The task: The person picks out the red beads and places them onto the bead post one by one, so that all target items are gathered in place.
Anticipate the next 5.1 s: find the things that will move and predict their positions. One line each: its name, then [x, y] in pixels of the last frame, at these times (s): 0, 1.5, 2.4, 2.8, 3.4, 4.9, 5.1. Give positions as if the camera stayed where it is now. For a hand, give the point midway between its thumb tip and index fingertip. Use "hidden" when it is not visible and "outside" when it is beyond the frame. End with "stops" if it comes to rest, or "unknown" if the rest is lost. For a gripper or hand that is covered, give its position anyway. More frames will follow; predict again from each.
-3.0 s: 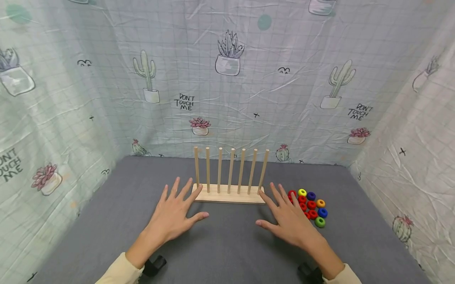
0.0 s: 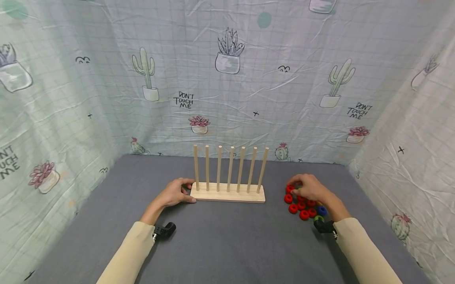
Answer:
red wooden bead: [290, 189] [283, 178] [274, 169] [267, 165] [258, 162] [238, 148] [235, 146]
right hand: [288, 190] [282, 178] [272, 171] [265, 167] [256, 164] [236, 150] [233, 149]

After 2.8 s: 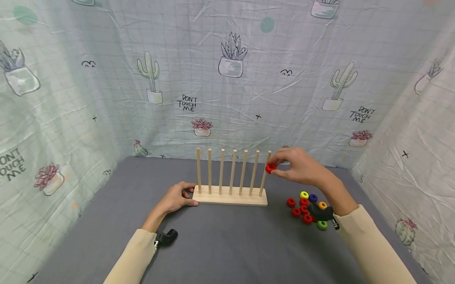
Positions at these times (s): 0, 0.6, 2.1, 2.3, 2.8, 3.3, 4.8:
red wooden bead: [270, 169] [261, 166] [241, 151] [237, 150] [226, 146] [215, 144] [198, 147]
right hand: [268, 170] [259, 168] [239, 154] [236, 152] [224, 148] [212, 145] [195, 147]

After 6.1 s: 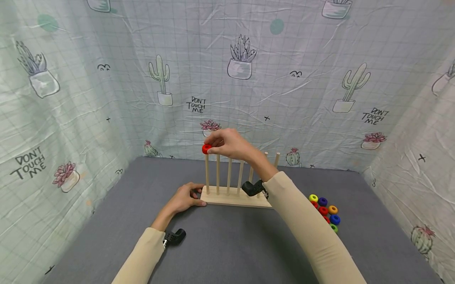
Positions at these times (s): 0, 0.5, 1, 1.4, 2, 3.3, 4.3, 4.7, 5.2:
red wooden bead: [207, 149] [207, 149] [208, 192] stops
right hand: [204, 149] [204, 149] [206, 148] [212, 144] [232, 154] [258, 183] [286, 194] [300, 197] [302, 200]

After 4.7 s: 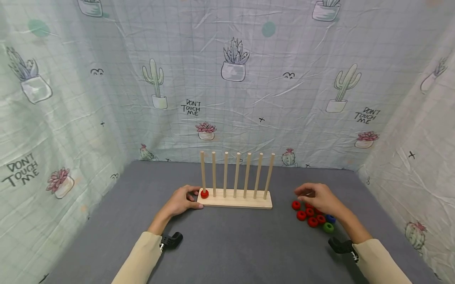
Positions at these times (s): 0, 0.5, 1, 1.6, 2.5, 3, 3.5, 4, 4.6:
red wooden bead: [296, 205] [296, 205] [296, 205] [296, 205] [294, 198] [291, 194] [286, 192] [281, 190] [271, 185]
right hand: [295, 197] [298, 200] [296, 204] [296, 205] [293, 199] [290, 196] [285, 194] [279, 192] [269, 186]

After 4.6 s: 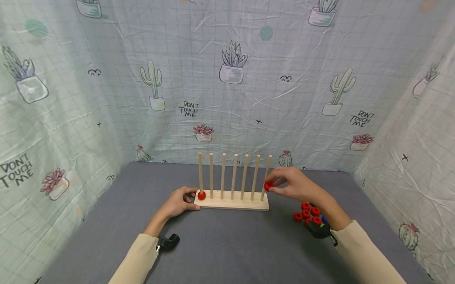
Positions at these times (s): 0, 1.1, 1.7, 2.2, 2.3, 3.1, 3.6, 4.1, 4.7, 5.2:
red wooden bead: [268, 186] [251, 177] [243, 171] [236, 168] [235, 167] [220, 157] [212, 152] [204, 150] [201, 149] [201, 149]
right hand: [266, 188] [249, 179] [241, 174] [234, 169] [233, 168] [217, 158] [208, 153] [202, 151] [198, 150] [197, 150]

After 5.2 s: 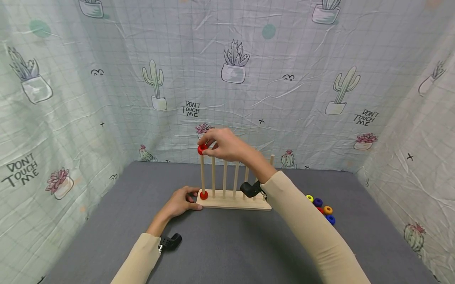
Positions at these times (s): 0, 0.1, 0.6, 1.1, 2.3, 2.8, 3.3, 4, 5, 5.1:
red wooden bead: [203, 149] [202, 149] [202, 150] [202, 151] [202, 152] [202, 152] [203, 178] [203, 191] stops
right hand: [199, 150] [199, 150] [198, 151] [198, 152] [198, 153] [198, 153] [199, 152] [211, 155] [228, 183] [229, 185]

